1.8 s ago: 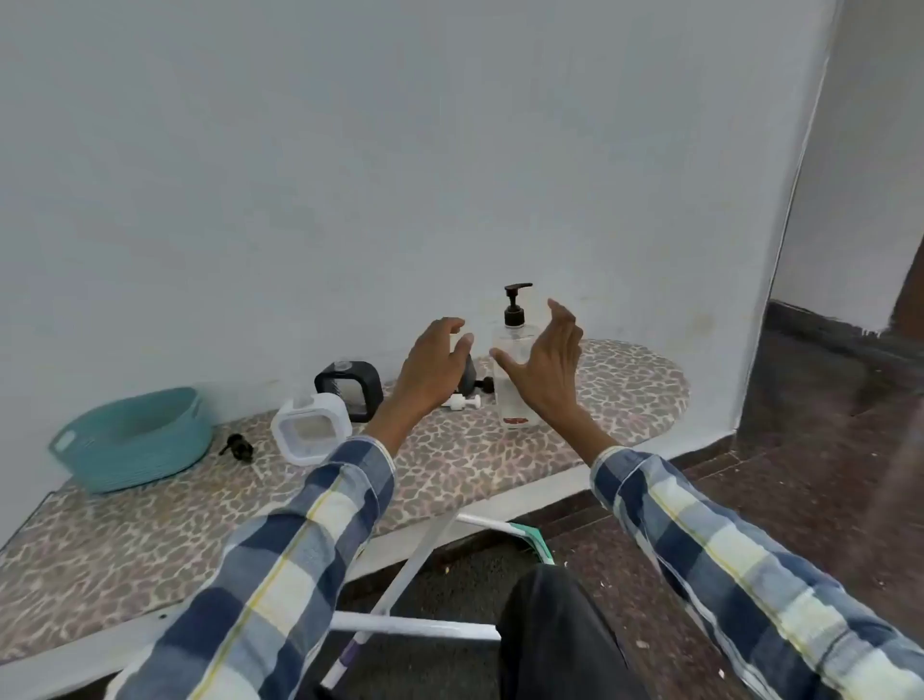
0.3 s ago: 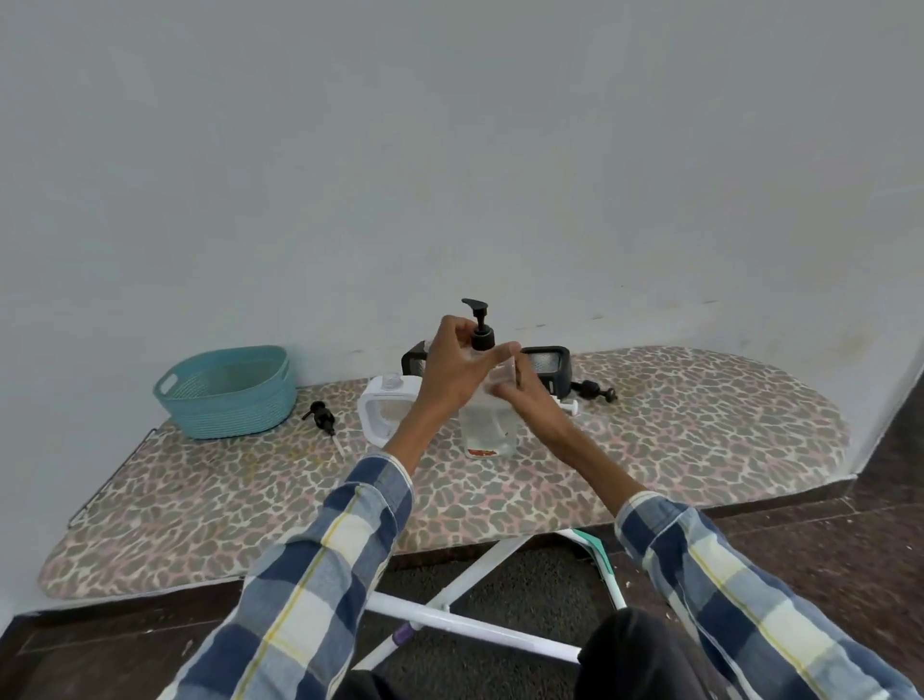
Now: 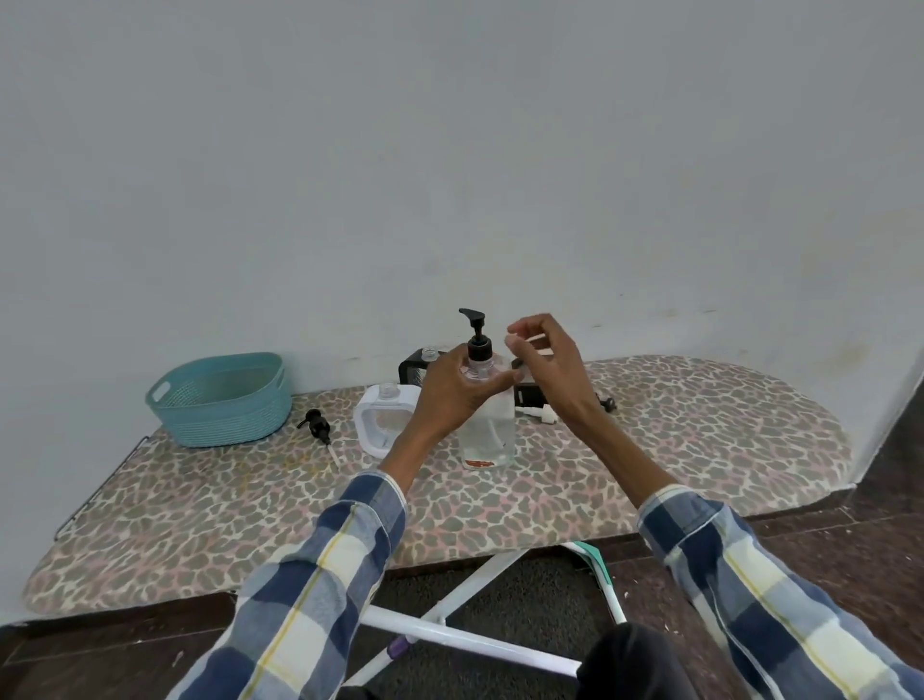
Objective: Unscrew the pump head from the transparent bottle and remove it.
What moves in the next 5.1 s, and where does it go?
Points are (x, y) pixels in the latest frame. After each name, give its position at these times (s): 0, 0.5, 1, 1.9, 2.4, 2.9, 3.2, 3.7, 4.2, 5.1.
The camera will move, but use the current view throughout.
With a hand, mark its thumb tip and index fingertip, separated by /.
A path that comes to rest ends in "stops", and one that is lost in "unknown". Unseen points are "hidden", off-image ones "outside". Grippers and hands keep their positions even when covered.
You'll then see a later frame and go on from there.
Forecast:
black pump head with long tube: (479, 345) (479, 342) (478, 344) (517, 294) (553, 252) (608, 228) (606, 235) (604, 238) (652, 330) (629, 395)
right hand: (507, 336)/(512, 333) (478, 349)/(490, 324) (517, 350)/(506, 327) (507, 302)/(510, 296) (545, 260)/(548, 250) (603, 232)/(595, 227) (602, 239)/(593, 235) (601, 241)/(593, 238) (640, 326)/(642, 345) (560, 371)/(570, 377)

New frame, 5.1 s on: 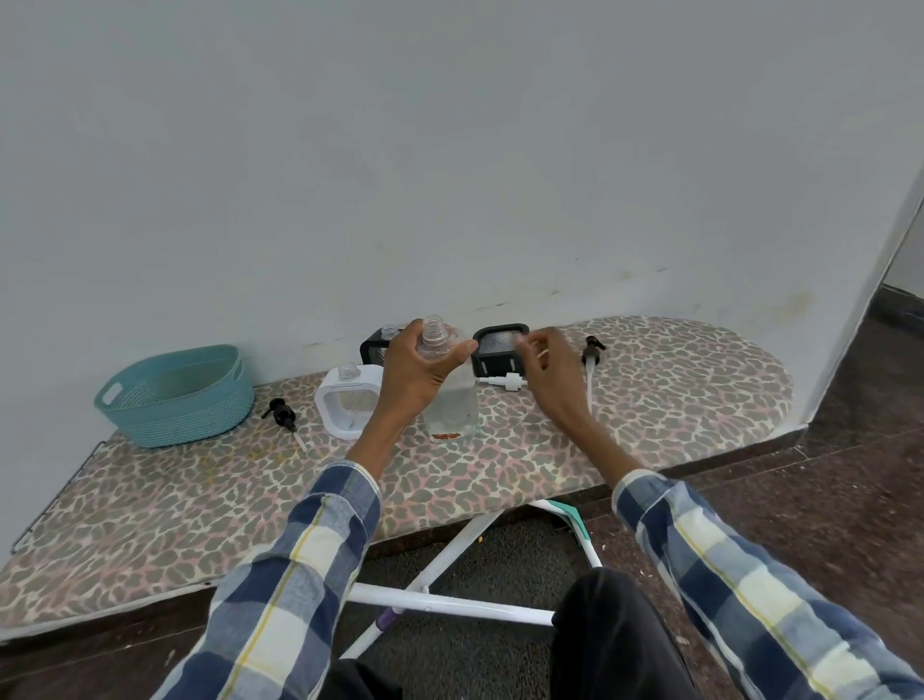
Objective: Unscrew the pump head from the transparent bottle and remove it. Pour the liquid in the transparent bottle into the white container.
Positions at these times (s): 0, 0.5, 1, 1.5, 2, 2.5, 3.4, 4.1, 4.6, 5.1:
transparent bottle: (448, 387) (442, 373) (445, 372) (456, 366) (442, 366) (444, 374) (448, 379) (450, 371) stops
left hand: (475, 338)/(448, 341) (350, 356)/(332, 350) (388, 420)/(340, 397) (343, 412)/(329, 391) (340, 412)/(335, 386) stops
right hand: (516, 337)/(527, 343) (418, 421)/(454, 369) (420, 420)/(462, 372) (436, 412)/(479, 364) (441, 408)/(468, 359) (454, 410)/(465, 363) (462, 413)/(463, 353) (468, 401)/(465, 351) stops

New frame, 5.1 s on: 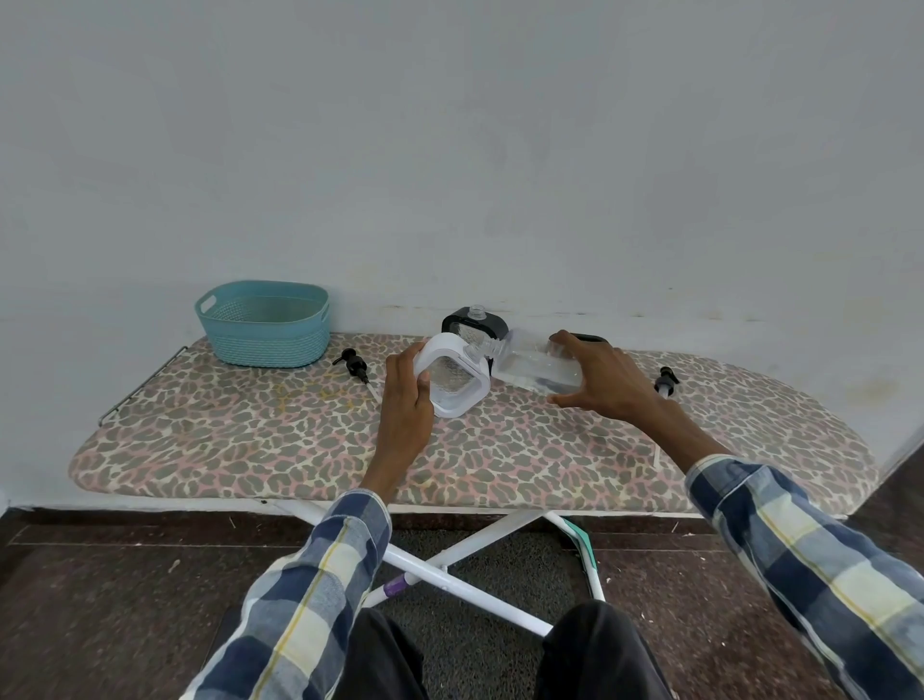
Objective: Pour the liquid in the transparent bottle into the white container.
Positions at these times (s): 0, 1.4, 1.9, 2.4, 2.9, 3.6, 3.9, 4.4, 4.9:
right hand: (543, 399)/(554, 352) (552, 383)/(550, 333) (552, 383)/(549, 332) (555, 381)/(551, 331) (557, 379)/(551, 332) stops

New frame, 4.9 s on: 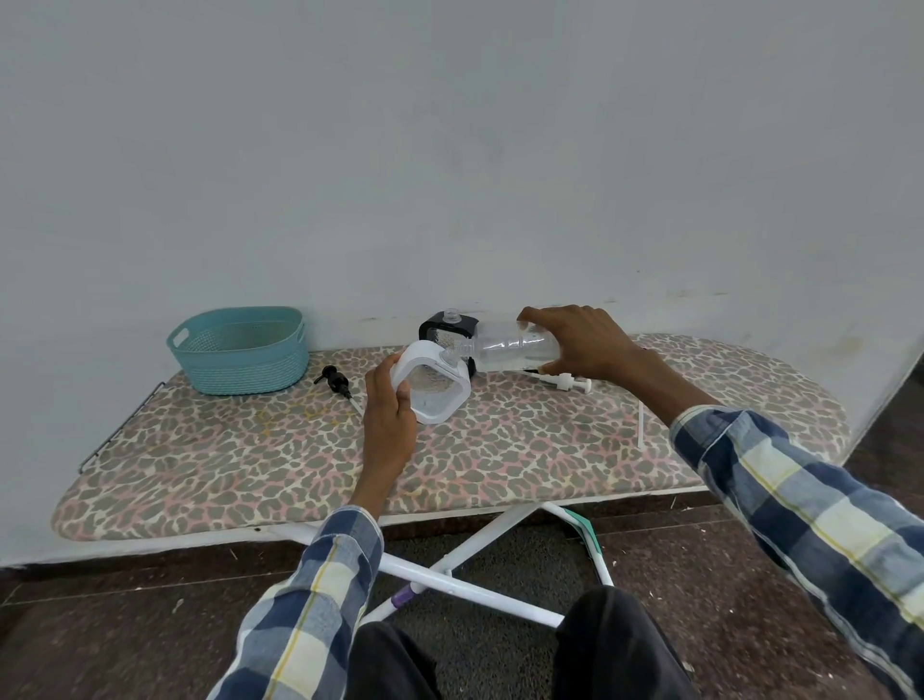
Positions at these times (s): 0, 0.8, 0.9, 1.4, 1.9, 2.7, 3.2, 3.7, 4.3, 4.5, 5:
right hand: (537, 368)/(525, 324) (539, 366)/(525, 323) (538, 366)/(524, 323) (537, 366)/(524, 322) (538, 365)/(526, 324) (540, 365)/(526, 325) (540, 365)/(526, 325) (539, 365)/(527, 324) (541, 365)/(527, 324) (538, 372)/(526, 326) (500, 385)/(520, 347)

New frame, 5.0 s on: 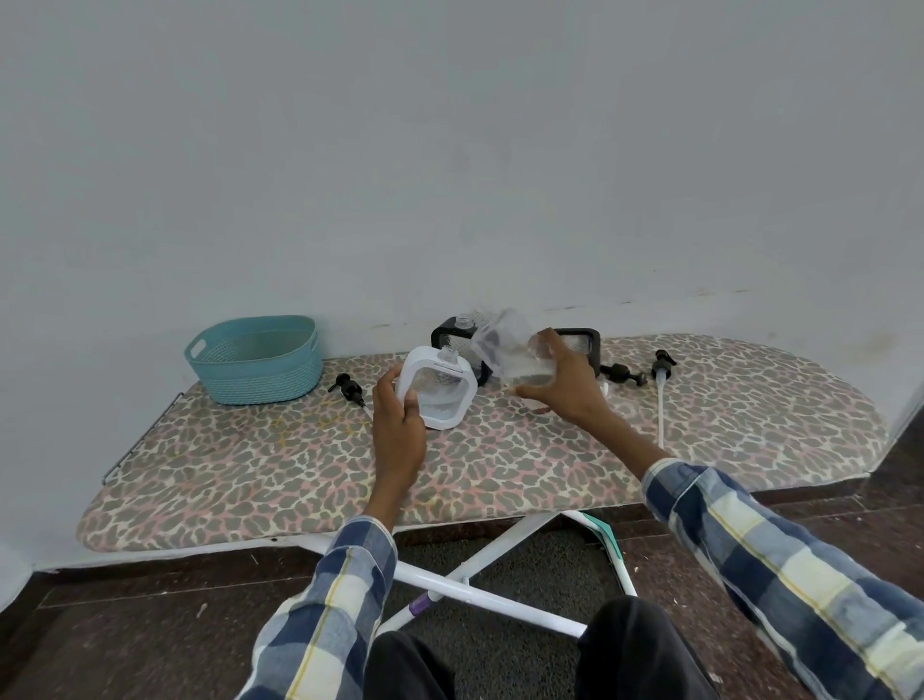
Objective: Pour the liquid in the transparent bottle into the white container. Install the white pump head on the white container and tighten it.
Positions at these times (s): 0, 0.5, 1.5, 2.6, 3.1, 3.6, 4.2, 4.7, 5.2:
white pump head: (602, 387) (602, 387) (585, 390) (554, 335) (512, 338) (441, 349) (424, 353) stops
left hand: (406, 395)/(397, 372) (413, 391)/(402, 373) (430, 410)/(418, 398) (426, 418)/(419, 396) (425, 417)/(425, 387) (434, 399)/(413, 380) (437, 388)/(405, 377) stops
right hand: (514, 391)/(533, 352) (487, 390)/(524, 354) (573, 411)/(578, 387) (530, 333)/(548, 337) (497, 340)/(514, 344) (423, 364)/(446, 357) (414, 368)/(433, 368) (420, 366)/(435, 361) (420, 370)/(435, 353)

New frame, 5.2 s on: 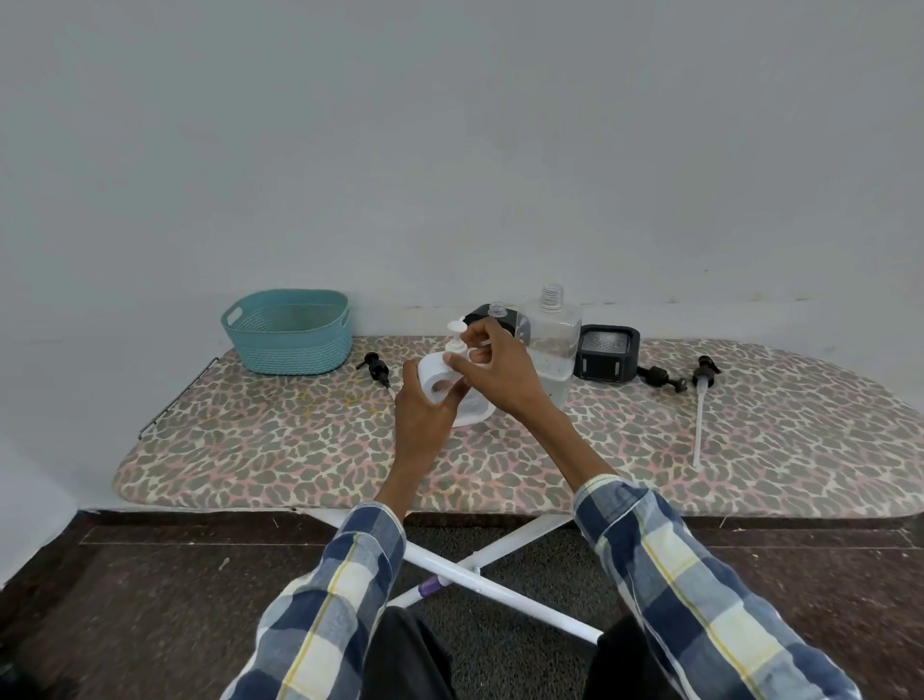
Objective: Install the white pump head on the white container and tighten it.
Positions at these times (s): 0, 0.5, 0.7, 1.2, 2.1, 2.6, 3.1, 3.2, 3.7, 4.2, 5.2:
white square container: (455, 390) (455, 390) (455, 389) (455, 389) (447, 388) (447, 387) (445, 386) (443, 385) (446, 385) (445, 385) (376, 363)
white pump head: (456, 345) (458, 345) (459, 345) (457, 346) (457, 346) (457, 345) (459, 340) (459, 341) (457, 346) (457, 344) (377, 313)
left hand: (465, 378)/(433, 363) (468, 378)/(433, 364) (468, 381)/(435, 365) (465, 381)/(433, 366) (458, 386)/(430, 368) (455, 385)/(430, 372) (458, 385)/(432, 370) (459, 383)/(432, 371) (464, 383)/(433, 370) (454, 387)/(430, 375) (372, 373)/(343, 372)
right hand: (450, 356)/(466, 341) (455, 353)/(463, 344) (447, 356)/(471, 352) (453, 360)/(460, 349) (447, 352)/(458, 344) (444, 351)/(462, 344) (446, 327)/(464, 351) (450, 332)/(463, 356) (462, 338)/(462, 358) (453, 359)/(465, 346) (348, 372)/(404, 313)

